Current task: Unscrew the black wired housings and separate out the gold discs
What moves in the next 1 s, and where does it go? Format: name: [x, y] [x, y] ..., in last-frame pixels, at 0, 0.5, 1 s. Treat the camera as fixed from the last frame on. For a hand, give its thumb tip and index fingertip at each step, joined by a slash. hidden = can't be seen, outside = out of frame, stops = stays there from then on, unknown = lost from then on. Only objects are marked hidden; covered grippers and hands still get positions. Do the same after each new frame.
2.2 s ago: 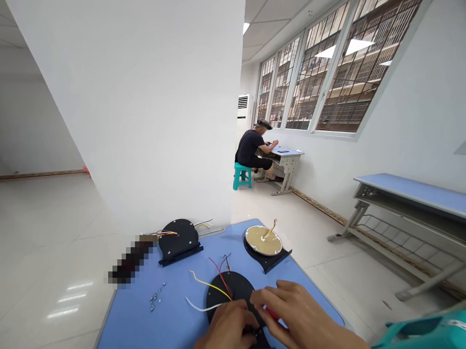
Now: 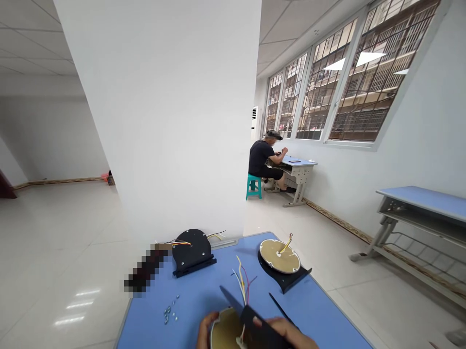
black housing plate: hidden [307, 246] [298, 246]
gold disc with wires: hidden [241, 297] [240, 250]

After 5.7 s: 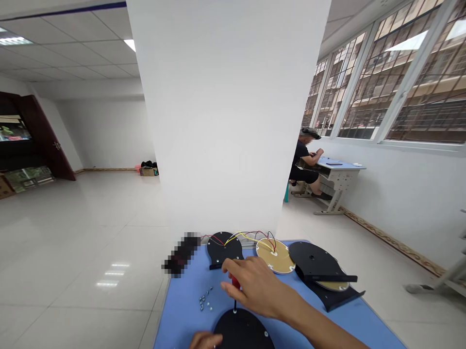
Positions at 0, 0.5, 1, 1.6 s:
right hand: [230, 282]/[223, 277] [233, 287]/[221, 285] [229, 287]/[222, 280] [236, 285]/[226, 287]

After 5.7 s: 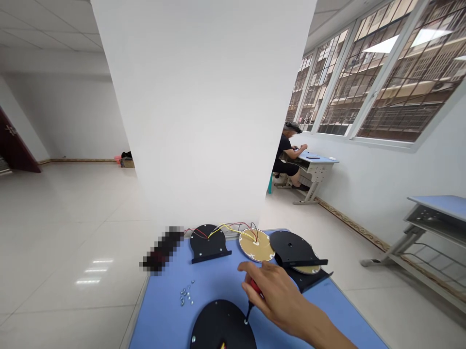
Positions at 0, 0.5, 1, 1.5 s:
red-handled screwdriver: [252, 294] [252, 306] [255, 302] [254, 300]
right hand: [244, 285]/[241, 280] [252, 297]/[242, 297] [255, 302]/[232, 294] [249, 301]/[235, 292]

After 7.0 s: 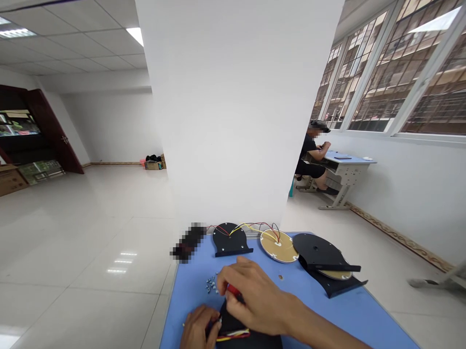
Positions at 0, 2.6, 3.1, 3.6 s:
red-handled screwdriver: [232, 295] outside [231, 341] [300, 326]
right hand: [235, 296]/[222, 296] outside [230, 348]/[222, 341] [299, 324]/[290, 328]

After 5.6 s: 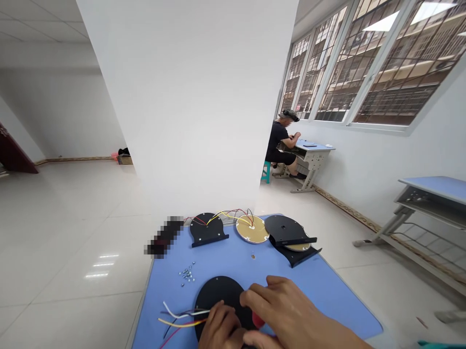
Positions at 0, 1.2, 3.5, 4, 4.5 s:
gold disc with wires: hidden hidden hidden [247, 235] [257, 224]
red-handled screwdriver: [257, 320] [278, 310] [262, 265] stops
left hand: [250, 337]/[244, 334] [252, 318]/[243, 328] unknown
right hand: [256, 318]/[250, 320] [271, 297]/[260, 309] unknown

